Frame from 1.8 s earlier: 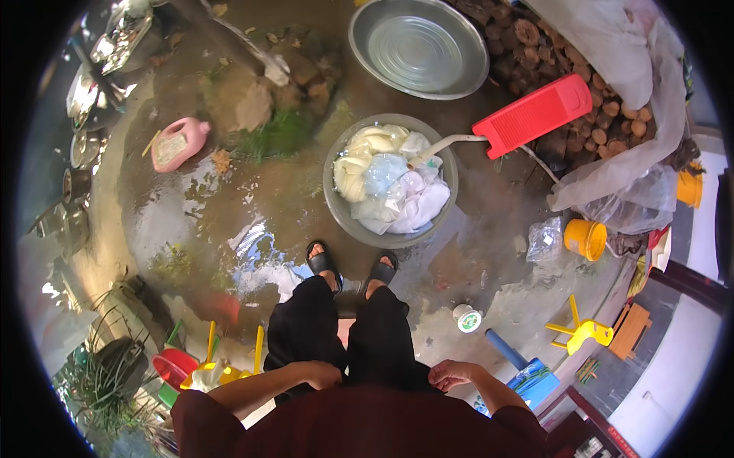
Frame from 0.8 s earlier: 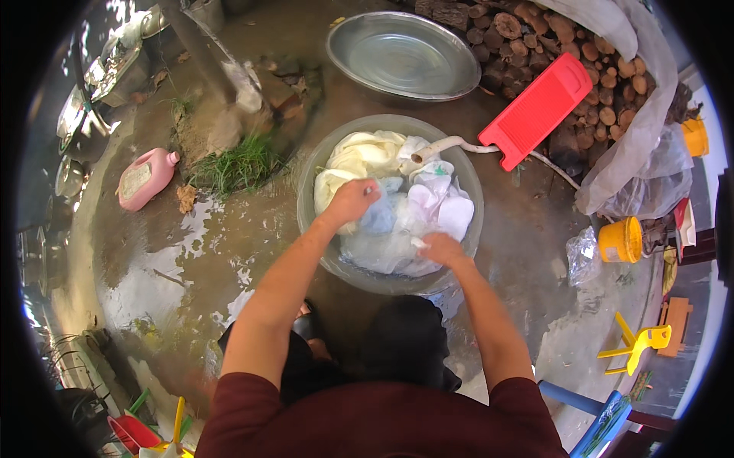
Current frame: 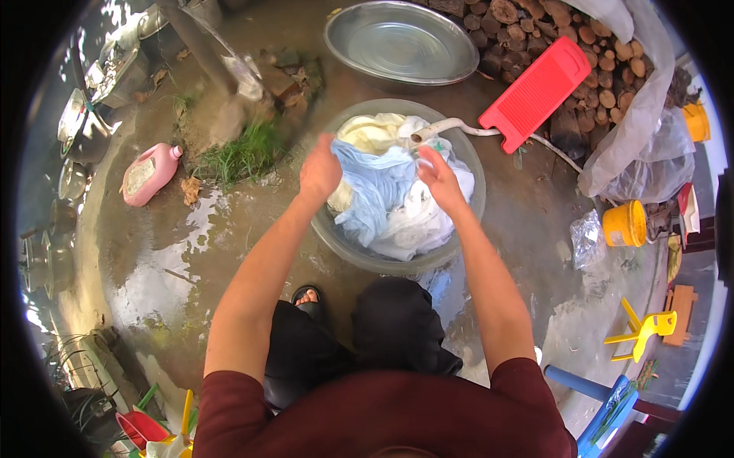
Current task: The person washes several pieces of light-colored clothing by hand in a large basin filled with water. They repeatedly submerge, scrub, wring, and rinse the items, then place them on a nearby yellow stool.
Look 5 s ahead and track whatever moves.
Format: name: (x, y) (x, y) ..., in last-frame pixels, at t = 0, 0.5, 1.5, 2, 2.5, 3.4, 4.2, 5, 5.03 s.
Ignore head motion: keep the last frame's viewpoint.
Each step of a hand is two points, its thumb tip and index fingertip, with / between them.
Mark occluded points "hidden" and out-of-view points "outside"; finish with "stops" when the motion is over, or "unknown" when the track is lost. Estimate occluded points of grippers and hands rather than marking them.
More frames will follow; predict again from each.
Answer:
light blue cloth: (372, 189) (366, 181) (369, 135) stops
small white patterned garment: (423, 174) (423, 174) (423, 174) (435, 171) (441, 176) (447, 168) (445, 177) (430, 166) (430, 166)
white cloth with green and yellow print: (437, 150) (437, 150) (437, 150) (437, 150) (437, 150) (437, 150) (437, 150) (423, 196) (420, 199)
large white garment with small dots: (415, 227) (408, 226) (401, 217) (393, 224) (385, 226) (352, 202) (383, 211) (373, 192) (375, 197)
left hand: (334, 156)/(332, 146) (371, 226)/(374, 206) (356, 218)/(359, 201) (367, 246)/(361, 246) (361, 225)/(355, 229) (308, 155)/(314, 161) (384, 184)/(383, 151) (369, 208)/(374, 196) (363, 205)/(365, 193)
right hand: (423, 170)/(422, 150) (416, 203)/(416, 207) (417, 215)/(410, 197) (424, 185)/(428, 185) (393, 201)/(389, 190) (412, 160)/(422, 151) (469, 171)/(458, 162) (408, 213)/(403, 209) (411, 215)/(407, 211)

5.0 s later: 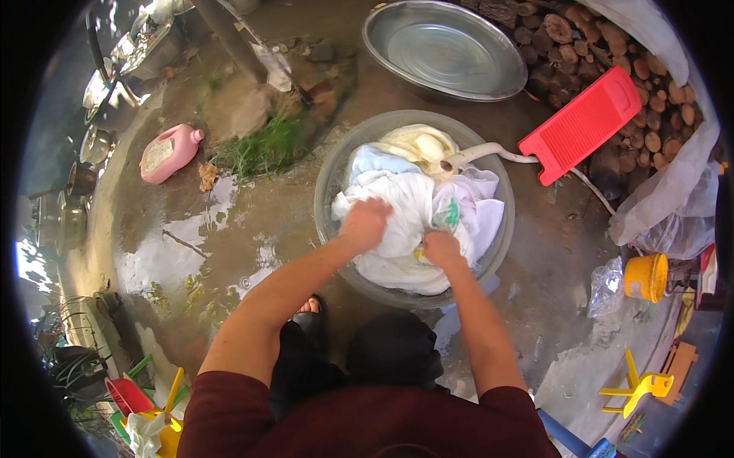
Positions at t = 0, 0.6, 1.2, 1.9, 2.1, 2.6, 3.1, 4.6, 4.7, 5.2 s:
small white patterned garment: (459, 191) (426, 194) (414, 198) (404, 200) (400, 207) (431, 202) (429, 186) (268, 176) (218, 204) (141, 352)
white cloth with green and yellow print: (443, 226) (424, 249) stops
large white garment with small dots: (392, 223) (386, 262) stops
left hand: (380, 225)/(384, 212) (415, 179)/(419, 174) (409, 150)/(416, 152) (375, 203)/(374, 196) (365, 245)/(370, 240) (412, 220)/(405, 176) (412, 207)/(421, 171) (225, 231)/(220, 202) (185, 250)/(182, 222) (118, 349)/(124, 344)
right hand: (430, 241)/(426, 236) (444, 212)/(448, 182) (435, 207)/(434, 204) (446, 220)/(443, 212) (426, 230)/(424, 224) (440, 190)/(437, 180) (448, 207)/(426, 203) (293, 170)/(304, 160) (246, 187)/(257, 165) (263, 212)/(268, 197)

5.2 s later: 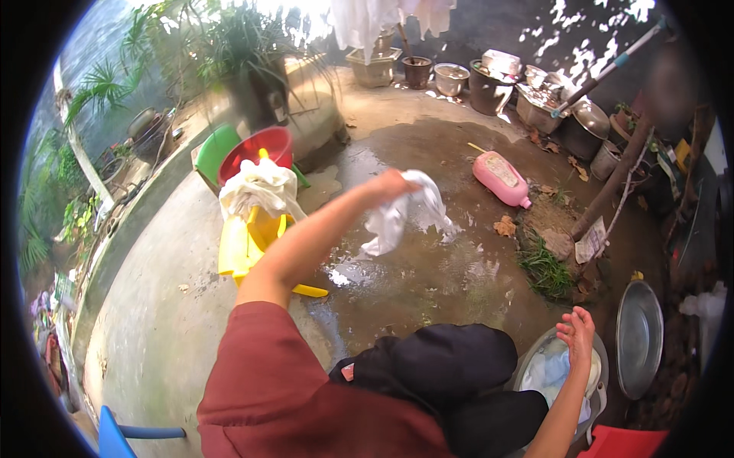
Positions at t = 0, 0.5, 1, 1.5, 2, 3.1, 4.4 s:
small white patterned garment: (404, 208) (256, 153) hidden hidden hidden hidden hidden
white cloth with green and yellow print: (544, 405) (544, 405) (544, 405) (537, 399) (595, 393) (590, 389) (590, 372)
left hand: (421, 187)/(412, 189) (259, 161)/(262, 142) (248, 164)/(245, 150) (482, 255)/(492, 248) (570, 402)/(574, 392) (590, 363)/(580, 374) (576, 366)/(579, 360)
right hand: (575, 312)/(576, 309) (572, 331)/(570, 330) (559, 400)/(558, 398) (535, 404)/(540, 401) (604, 398)/(603, 392) (596, 404)/(599, 396) (595, 395)/(596, 392)

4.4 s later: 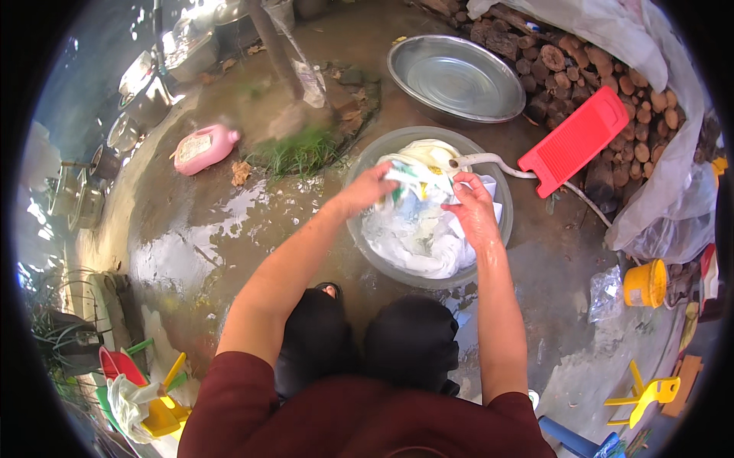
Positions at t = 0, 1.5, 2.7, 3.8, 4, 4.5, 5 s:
white cloth with green and yellow print: (417, 182) (120, 384) stops
large white garment with small dots: (413, 247) (413, 247) (436, 231) (425, 223) (435, 231) (437, 215) (432, 199)
left hand: (400, 190)/(401, 178) (116, 398)/(107, 391) (391, 257)/(394, 247) (397, 241)/(395, 230) (408, 239)/(406, 226) (402, 185)/(400, 188) (383, 160)/(380, 164)
right hand: (456, 188)/(454, 181) (450, 226)/(454, 225) (445, 263)/(446, 243) (450, 235)/(456, 226) (451, 238)/(458, 231) (440, 235)/(448, 224) (501, 199)/(497, 191)

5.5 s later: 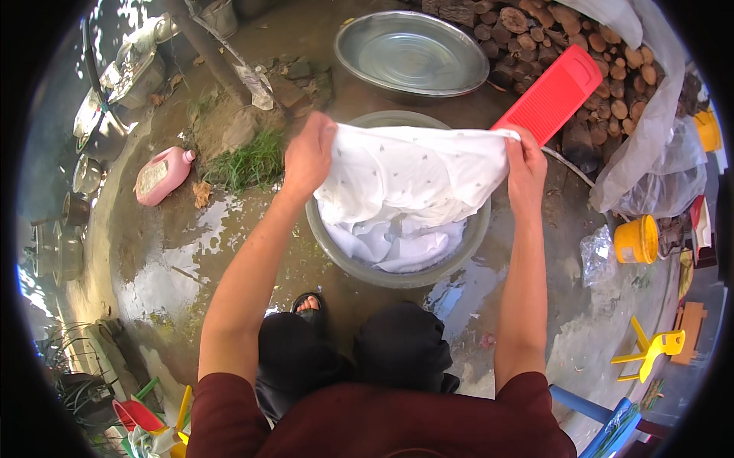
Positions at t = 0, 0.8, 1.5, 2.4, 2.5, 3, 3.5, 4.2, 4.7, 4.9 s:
large white garment with small dots: (409, 172) (421, 204) (395, 189) (409, 206) (407, 208) (410, 210) (440, 129) (388, 213) (415, 196) (406, 189)
left hand: (334, 131)/(331, 129) (383, 210)/(378, 197) (399, 135)/(405, 132) (400, 177)/(408, 155) (399, 192)/(408, 162) (332, 156)/(340, 156) (338, 41)/(321, 38) (382, 248)/(385, 233) (358, 169)/(353, 157) (367, 189)/(364, 176)
right hand: (506, 140)/(498, 133) (470, 163)/(465, 175) (421, 227)/(436, 196) (433, 251)/(440, 222) (427, 236)/(431, 223) (488, 219)/(488, 205) (568, 141)/(574, 108) (425, 237)/(424, 220) (487, 199)/(492, 189) (468, 204)/(471, 204)

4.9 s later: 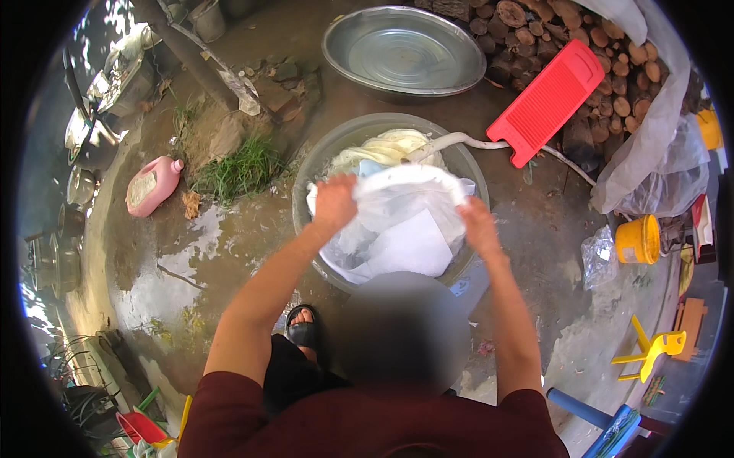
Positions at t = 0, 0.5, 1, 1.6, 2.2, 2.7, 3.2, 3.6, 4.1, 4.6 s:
large white garment with small dots: (399, 197) (381, 226) (398, 205) (407, 211) (417, 211) (395, 177) (438, 203) (402, 210) (376, 230) (352, 197)
left hand: (357, 199)/(353, 185) (347, 232)/(346, 224) (367, 239)/(375, 226) (387, 203)/(378, 153) (442, 185)/(429, 133) (344, 161)/(352, 167) (463, 215)/(443, 184) (380, 167)/(378, 167) (409, 187)/(418, 198) (324, 165)/(309, 159)
right hand: (464, 213)/(467, 212) (435, 244)/(434, 234) (426, 235)/(427, 229) (437, 145)/(426, 138) (475, 233)/(487, 207) (425, 194)/(424, 146) (449, 249)/(430, 233) (449, 198)/(430, 177) (368, 238)/(363, 217) (421, 187)/(392, 192)

